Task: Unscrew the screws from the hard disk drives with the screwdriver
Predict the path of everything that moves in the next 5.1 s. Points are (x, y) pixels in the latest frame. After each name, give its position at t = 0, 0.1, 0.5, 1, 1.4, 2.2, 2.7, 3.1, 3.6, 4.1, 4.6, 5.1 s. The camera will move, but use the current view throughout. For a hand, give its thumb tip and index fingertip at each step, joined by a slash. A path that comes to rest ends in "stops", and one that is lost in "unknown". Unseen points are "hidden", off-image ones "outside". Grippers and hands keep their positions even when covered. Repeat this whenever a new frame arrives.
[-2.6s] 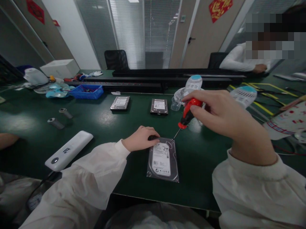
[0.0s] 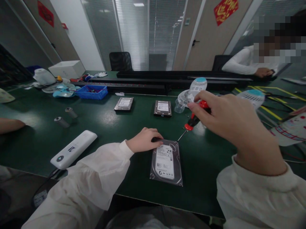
right hand: (189, 104)/(195, 104) (194, 106)/(192, 104) (189, 108)/(187, 104) (194, 112)/(185, 111) (194, 111)/(186, 109) (190, 111)/(186, 107) (191, 110)/(186, 108) (192, 112)/(185, 107) (190, 113)/(184, 110) (185, 113)/(184, 107) (183, 112)/(184, 108) (183, 112)/(182, 101)

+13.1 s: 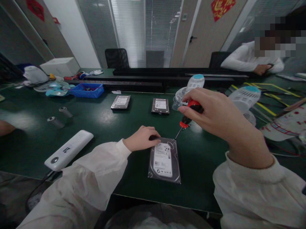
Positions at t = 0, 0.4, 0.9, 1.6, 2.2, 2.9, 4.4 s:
right hand: (180, 107)/(182, 105) (180, 111)/(183, 106) (183, 111)/(183, 104) (179, 116)/(183, 106) (187, 113)/(183, 107) (181, 112)/(185, 105) (182, 112)/(180, 102)

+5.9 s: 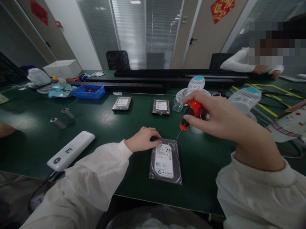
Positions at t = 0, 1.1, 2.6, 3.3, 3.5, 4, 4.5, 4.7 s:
red and black screwdriver: (187, 120) (188, 119) (189, 119) (187, 121) (187, 120) (187, 120) (199, 112) (214, 115)
right hand: (185, 117)/(183, 108) (181, 115)/(192, 110) (183, 114)/(192, 110) (181, 110)/(189, 111) (184, 113)/(189, 110) (183, 113)/(187, 110) (194, 101)/(206, 100) (208, 120)/(216, 111)

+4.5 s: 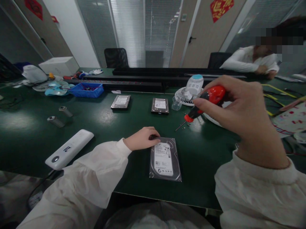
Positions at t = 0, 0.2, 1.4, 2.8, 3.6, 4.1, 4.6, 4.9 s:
red and black screwdriver: (197, 111) (212, 113) (192, 164) stops
right hand: (193, 99)/(204, 98) (206, 118)/(214, 109) (181, 137)/(180, 138) (169, 144)/(170, 137) (174, 139)/(171, 140) (172, 139)/(173, 138) (174, 140)/(173, 140) (174, 141)/(173, 141)

